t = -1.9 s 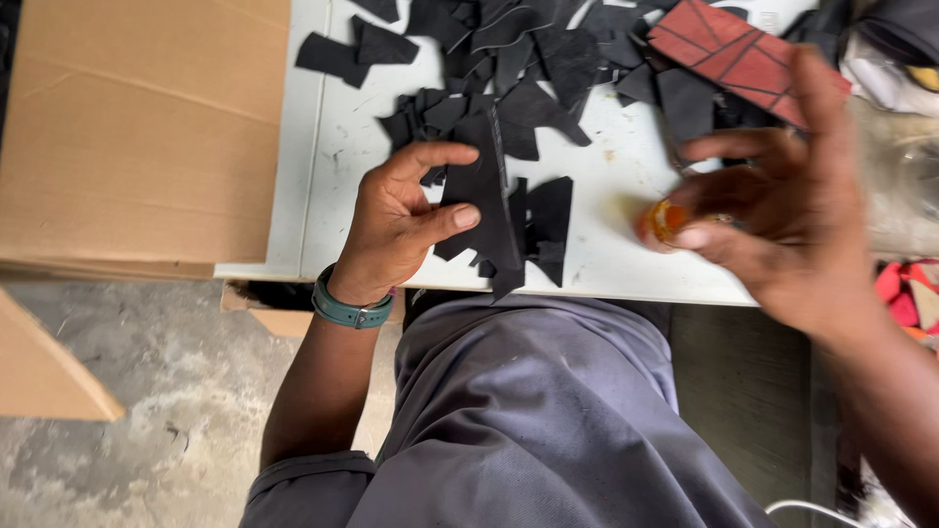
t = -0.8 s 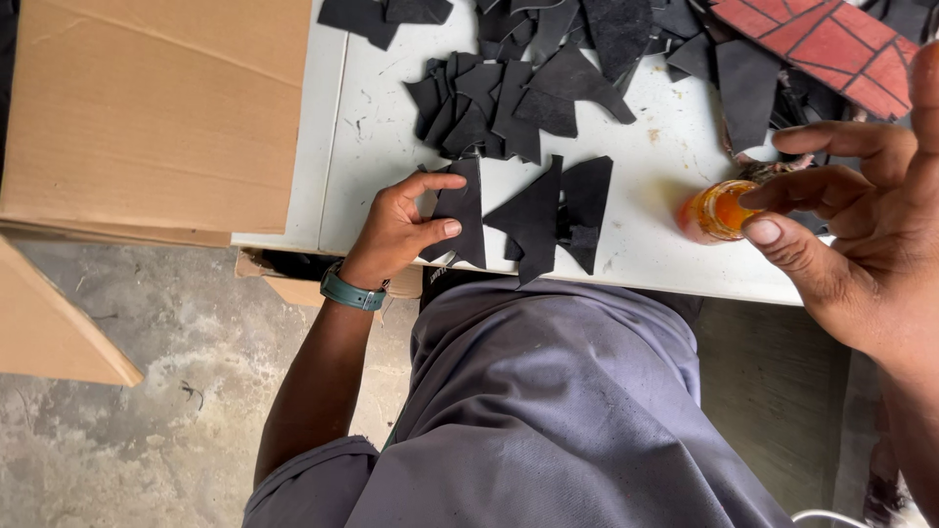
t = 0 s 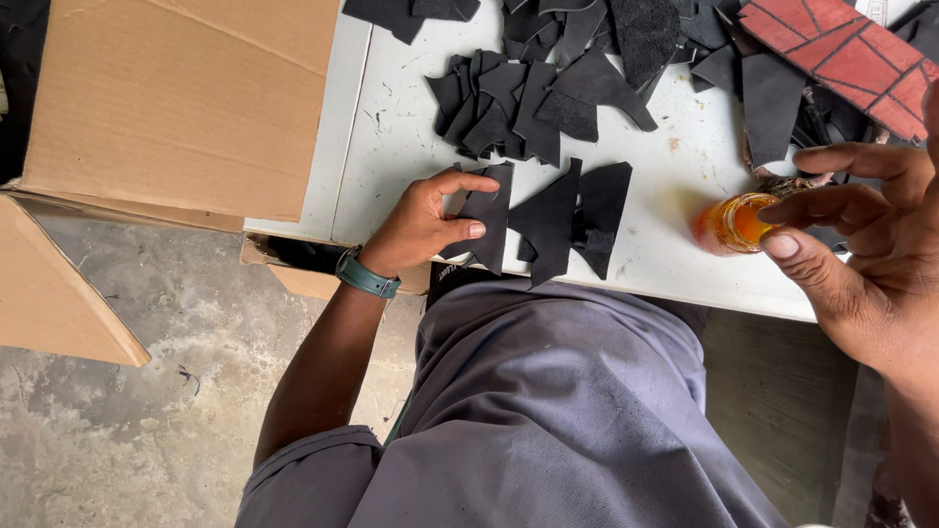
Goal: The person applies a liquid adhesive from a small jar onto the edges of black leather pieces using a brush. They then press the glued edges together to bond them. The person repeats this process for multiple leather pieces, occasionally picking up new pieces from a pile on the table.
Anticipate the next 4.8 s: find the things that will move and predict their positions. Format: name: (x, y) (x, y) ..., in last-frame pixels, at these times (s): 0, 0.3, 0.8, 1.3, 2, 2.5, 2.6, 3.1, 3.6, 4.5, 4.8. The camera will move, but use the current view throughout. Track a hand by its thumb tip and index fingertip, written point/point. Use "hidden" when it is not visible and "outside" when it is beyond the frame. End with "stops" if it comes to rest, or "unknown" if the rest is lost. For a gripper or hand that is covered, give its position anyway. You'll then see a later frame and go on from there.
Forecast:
black leather piece stack: (484, 217) (494, 212) (516, 245) stops
black leather piece: (602, 84) (602, 84) (602, 84) (624, 81) (763, 73) (721, 59) (723, 56) (760, 32) outside (875, 55) (785, 73)
black leather piece: (568, 114) (568, 114) (568, 114) (568, 114) (568, 114) (568, 114) (568, 114) (568, 114) (610, 111) (690, 103) (687, 110)
red patterned board: (844, 56) (844, 56) (844, 56) (844, 56) (844, 56) (823, 46) (825, 36) (757, 90) (735, 93) stops
left hand: (481, 226)/(496, 186) (492, 227)/(506, 184) (566, 112)/(549, 78) (598, 91)/(588, 58) (718, 91)/(717, 63) (678, 72)/(679, 48) (681, 73)/(682, 52) (707, 61)/(704, 41) (835, 14)/(825, 6) (700, 75)/(697, 62) (696, 77)/(694, 67)
right hand: (771, 236)/(902, 133) (776, 247)/(933, 115) (799, 215)/outside (805, 203)/outside (827, 102)/outside (825, 101)/outside (838, 97)/outside (821, 83)/outside (844, 37)/outside (912, 27)/outside (781, 69)/outside

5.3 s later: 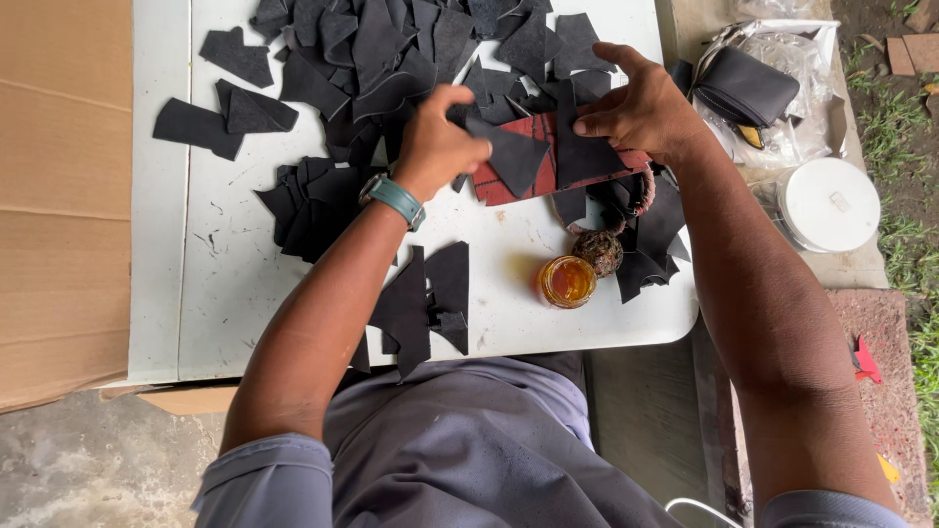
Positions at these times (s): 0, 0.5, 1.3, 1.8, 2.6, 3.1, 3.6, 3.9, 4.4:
black leather piece: (581, 147) (591, 148) (577, 152) (567, 159) (569, 168) (569, 164) stops
black leather piece: (511, 154) (542, 154) (539, 164) (536, 161) (536, 168) (537, 163) stops
left hand: (485, 144)/(474, 111) (531, 173)/(522, 186) (535, 226)/(522, 113) (532, 223)/(524, 116) (535, 155)/(520, 126) (546, 155)/(548, 129) (553, 148)/(547, 127) (554, 146)/(547, 119) (560, 140)/(553, 117)
right hand: (581, 134)/(598, 49) (592, 136)/(618, 58) (587, 205)/(596, 73) (582, 207)/(586, 89) (590, 195)/(621, 69) (587, 197)/(621, 59) (590, 168)/(645, 36) (578, 136)/(618, 38) (571, 130)/(610, 35)

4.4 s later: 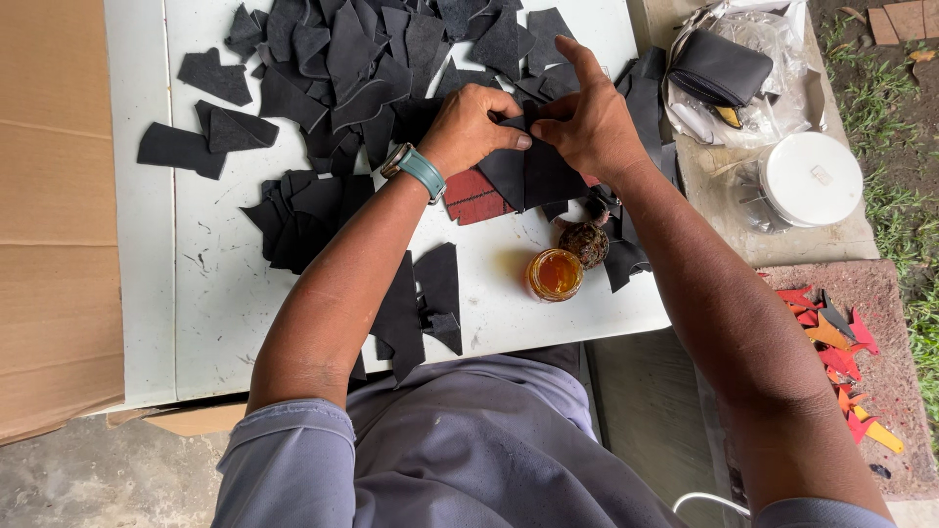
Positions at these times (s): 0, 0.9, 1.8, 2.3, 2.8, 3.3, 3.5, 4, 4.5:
black leather piece: (546, 164) (559, 158) (483, 76) (475, 83) (474, 91) (465, 89) (465, 90) (472, 102) (510, 154)
black leather piece: (506, 169) (534, 161) (472, 76) (463, 84) (462, 93) (453, 90) (454, 91) (461, 103) (500, 158)
left hand: (528, 144)/(519, 122) (550, 128)/(528, 114) (459, 70)/(458, 99) (464, 88)/(464, 77) (463, 104)/(450, 78) (458, 100)/(414, 37) (458, 99)/(411, 37) (464, 109)/(414, 43) (507, 187)/(505, 133)
right hand: (538, 132)/(566, 38) (559, 126)/(568, 18) (493, 187)/outside (505, 180)/(589, 10) (503, 186)/(571, 19) (502, 194)/(578, 31) (507, 189)/(579, 30) (504, 197)/(594, 29) (556, 226)/(606, 94)

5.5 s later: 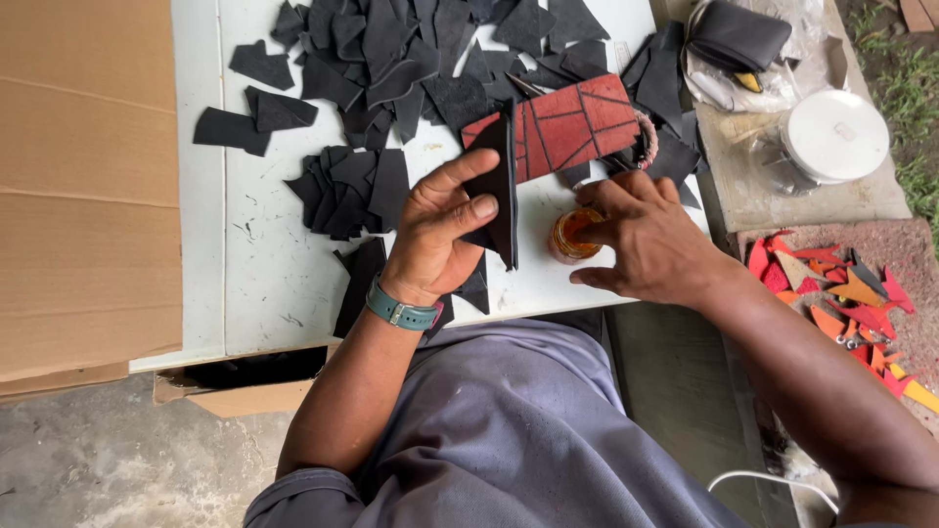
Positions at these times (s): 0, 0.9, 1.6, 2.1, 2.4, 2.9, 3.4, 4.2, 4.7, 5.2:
black leather piece: (502, 185) (544, 206) (545, 206) (528, 187) (531, 192) (544, 215) (536, 199) (516, 192) (531, 186) (518, 191)
black leather piece: (494, 185) (535, 206) (537, 205) (520, 187) (523, 192) (535, 215) (528, 199) (508, 192) (523, 186) (511, 191)
left hand: (490, 205)/(492, 157) (515, 227)/(535, 170) (517, 223)/(537, 169) (515, 204)/(529, 144) (518, 208)/(531, 146) (518, 233)/(542, 175) (517, 219)/(534, 155) (505, 212)/(515, 139) (517, 222)/(527, 145) (510, 225)/(519, 147)
right hand: (577, 283)/(580, 233) (593, 231)/(579, 155) (594, 304)/(567, 195) (582, 311)/(541, 247) (581, 287)/(530, 251) (607, 262)/(563, 204) (587, 282)/(538, 247) (589, 269)/(583, 242) (568, 311)/(535, 261) (564, 339)/(522, 317)

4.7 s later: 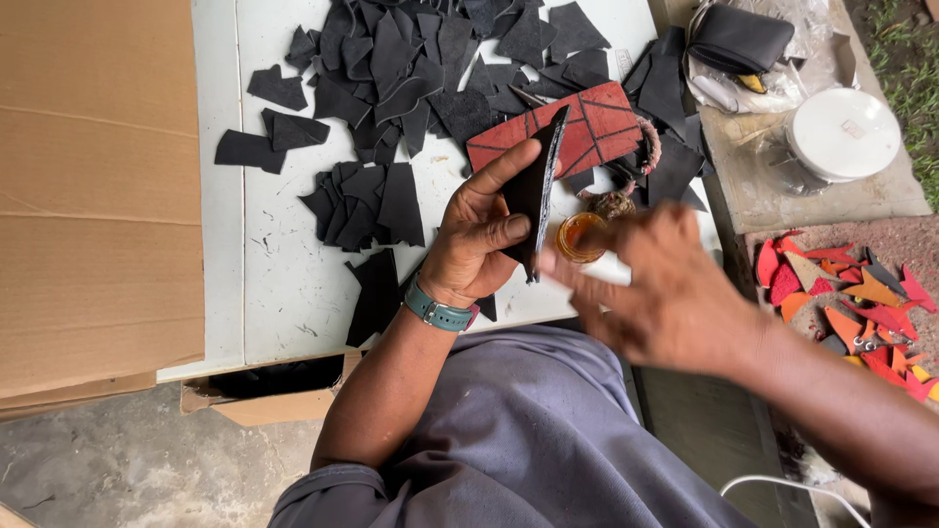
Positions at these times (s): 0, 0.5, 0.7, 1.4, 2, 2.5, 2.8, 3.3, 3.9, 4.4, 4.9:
black leather piece: (536, 194) (523, 198) (535, 219) (546, 250) (354, 238) (283, 317) (284, 319) (303, 314) stops
black leather piece: (528, 194) (516, 199) (527, 219) (538, 250) (350, 238) (282, 318) (282, 319) (303, 314) stops
black leather piece stack: (401, 202) (401, 202) (401, 202) (401, 202) (401, 202) (401, 202) (401, 202) (401, 202) (409, 208) (433, 210) (448, 209)
left hand: (526, 228)/(534, 153) (519, 231)/(526, 155) (518, 245)/(534, 167) (514, 280)/(543, 211) (401, 264)/(404, 191) (323, 313)/(322, 275) (321, 317)/(326, 281) (342, 265)/(315, 228) (411, 207)/(389, 183) (430, 210)/(406, 186) (444, 220)/(440, 162)
right hand: (578, 314)/(544, 266) (575, 342)/(532, 320) (592, 280)/(553, 238) (632, 233)/(629, 153) (668, 267)/(668, 203) unknown

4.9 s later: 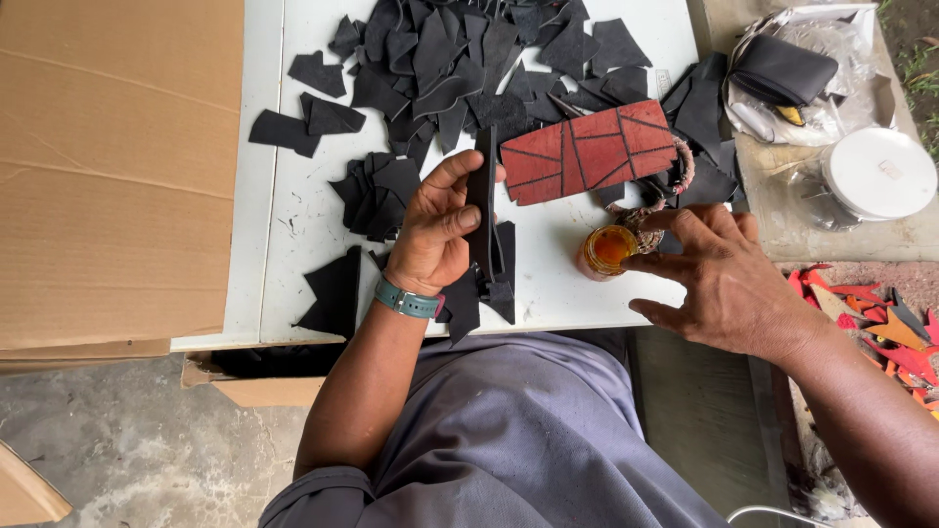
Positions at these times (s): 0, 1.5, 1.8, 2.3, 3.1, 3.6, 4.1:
black leather piece stack: (484, 205) (543, 233) (550, 222) (559, 219) (549, 212) (560, 211) (560, 212)
left hand: (477, 216)/(479, 158) (527, 243)/(546, 185) (532, 248)/(549, 184) (541, 258)/(563, 182) (534, 249)/(545, 186) (543, 248)/(556, 181) (541, 246)/(557, 182)
right hand: (640, 311)/(626, 266) (617, 313)/(601, 274) (633, 277)/(627, 247) (619, 327)/(610, 262) (630, 286)/(629, 249) (615, 320)/(598, 255) (601, 374)/(555, 346)

